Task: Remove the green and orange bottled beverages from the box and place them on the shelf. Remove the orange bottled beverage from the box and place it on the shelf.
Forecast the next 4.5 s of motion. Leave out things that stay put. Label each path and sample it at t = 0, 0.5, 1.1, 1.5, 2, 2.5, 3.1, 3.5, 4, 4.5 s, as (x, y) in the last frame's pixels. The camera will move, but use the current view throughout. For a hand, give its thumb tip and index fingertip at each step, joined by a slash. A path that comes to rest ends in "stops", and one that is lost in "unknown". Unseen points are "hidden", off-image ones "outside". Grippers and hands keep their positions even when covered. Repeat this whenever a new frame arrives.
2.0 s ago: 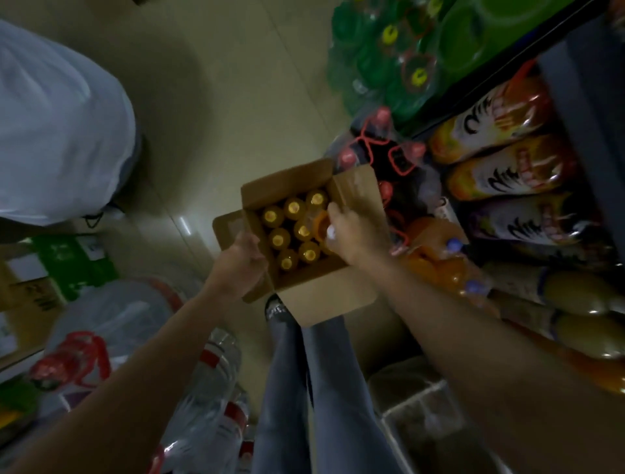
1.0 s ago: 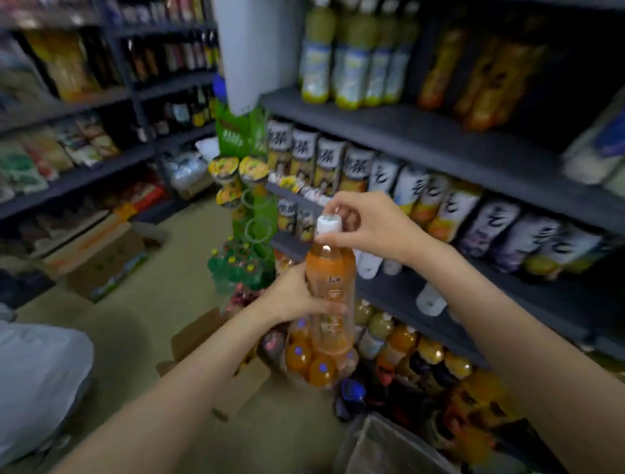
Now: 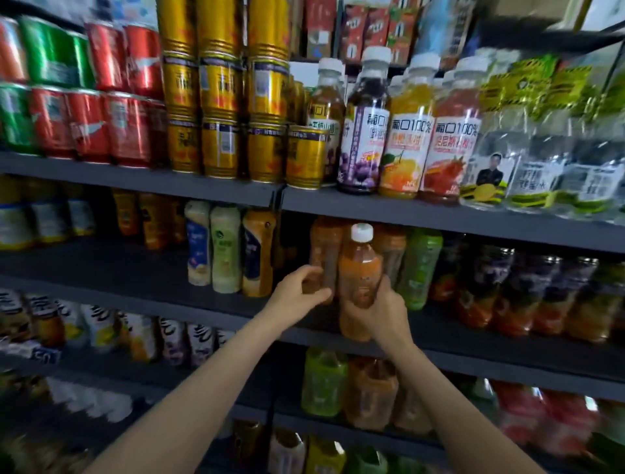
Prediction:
amber drink bottle with white cap: (359, 285) (355, 268) (355, 268) hidden hidden hidden hidden hidden hidden hidden
left hand: (334, 290)/(327, 269) (334, 294)/(333, 259) (221, 383)/(223, 354) outside outside outside outside outside outside outside
right hand: (343, 297)/(368, 281) (365, 313)/(376, 302) (255, 339)/(257, 318) outside outside outside outside outside outside outside

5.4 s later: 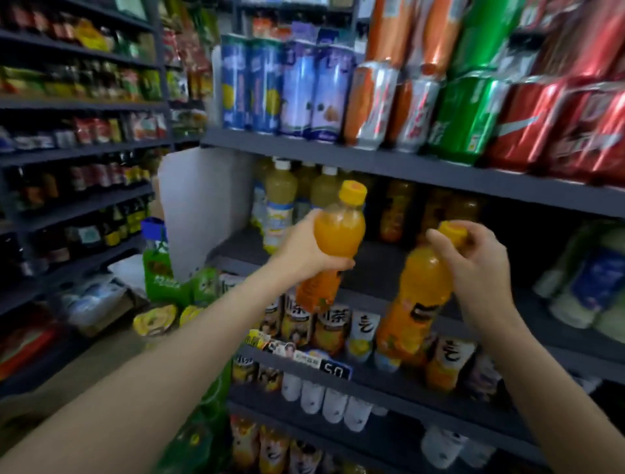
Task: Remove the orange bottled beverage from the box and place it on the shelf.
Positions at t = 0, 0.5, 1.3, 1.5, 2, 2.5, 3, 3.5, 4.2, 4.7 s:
orange juice bottle with yellow cap: (332, 247) (405, 234) (396, 236) (395, 236) (403, 231) (404, 225) stops
orange juice bottle with yellow cap: (418, 293) (478, 256) (445, 241) (437, 234) stops
left hand: (354, 258)/(332, 213) (422, 240)/(398, 211) (405, 258)/(386, 232) (403, 258)/(384, 231) (412, 247)/(396, 224) (335, 269)/(331, 249) outside outside outside outside
right hand: (426, 229)/(437, 224) (480, 205)/(498, 191) (417, 267)/(441, 255) (415, 254)/(436, 246) (436, 278)/(441, 264) (385, 267)/(384, 257) outside outside outside outside

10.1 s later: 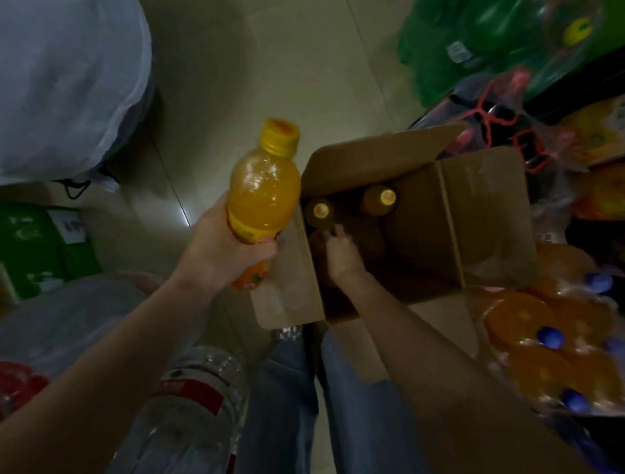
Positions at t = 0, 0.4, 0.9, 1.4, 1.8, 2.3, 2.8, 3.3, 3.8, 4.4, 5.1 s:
orange juice bottle with yellow cap: (262, 203) (300, 226) hidden hidden hidden hidden hidden hidden hidden hidden hidden
orange juice bottle with yellow cap: (324, 246) (369, 233) hidden hidden hidden hidden hidden hidden hidden hidden hidden
orange juice bottle with yellow cap: (379, 199) (379, 199) (379, 199) (379, 199) (379, 199) (379, 199) (379, 199) (379, 199) (379, 199) (377, 209) (289, 197)
left hand: (286, 247)/(263, 209) (321, 264)/(287, 210) unknown
right hand: (331, 254)/(323, 231) (363, 241)/(379, 208) unknown

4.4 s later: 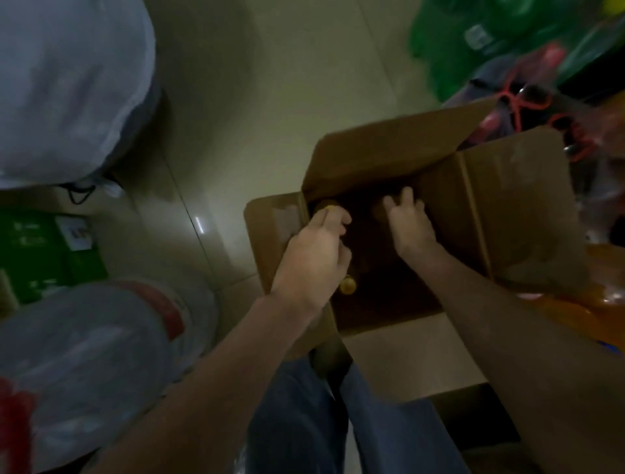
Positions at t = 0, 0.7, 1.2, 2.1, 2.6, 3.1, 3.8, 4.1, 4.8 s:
orange juice bottle with yellow cap: (391, 208) (288, 186) (300, 191) hidden hidden hidden hidden hidden hidden
orange juice bottle with yellow cap: (347, 283) (347, 283) (365, 276) hidden hidden hidden hidden hidden hidden
left hand: (345, 239)/(355, 211) (345, 209)/(281, 147) (342, 214)/(293, 159) unknown
right hand: (398, 228)/(387, 199) (367, 224)/(370, 203) (361, 283)/(368, 270) unknown

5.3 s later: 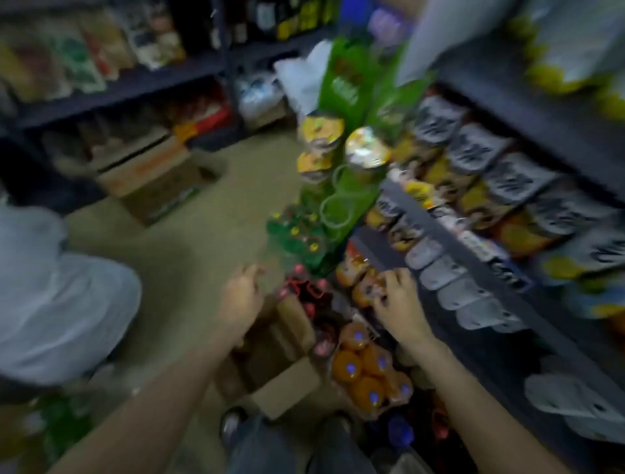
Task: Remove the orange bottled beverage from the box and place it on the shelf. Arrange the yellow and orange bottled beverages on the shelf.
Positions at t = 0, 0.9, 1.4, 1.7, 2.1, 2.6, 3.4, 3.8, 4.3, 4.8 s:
orange juice bottle with yellow cap: hidden (243, 350) (259, 272) (422, 162) outside outside outside stops
yellow drink bottle with blue-white label: outside outside outside outside outside outside outside outside (615, 12) (603, 10)
left hand: (256, 285)/(263, 275) (219, 350)/(224, 342) (253, 298)/(269, 267) (421, 190)/(436, 167) outside outside outside outside (623, 31)/outside (612, 28)/outside
right hand: (379, 295)/(382, 285) (246, 355)/(242, 346) (256, 253)/(263, 244) (480, 179)/(478, 162) outside outside outside outside outside outside

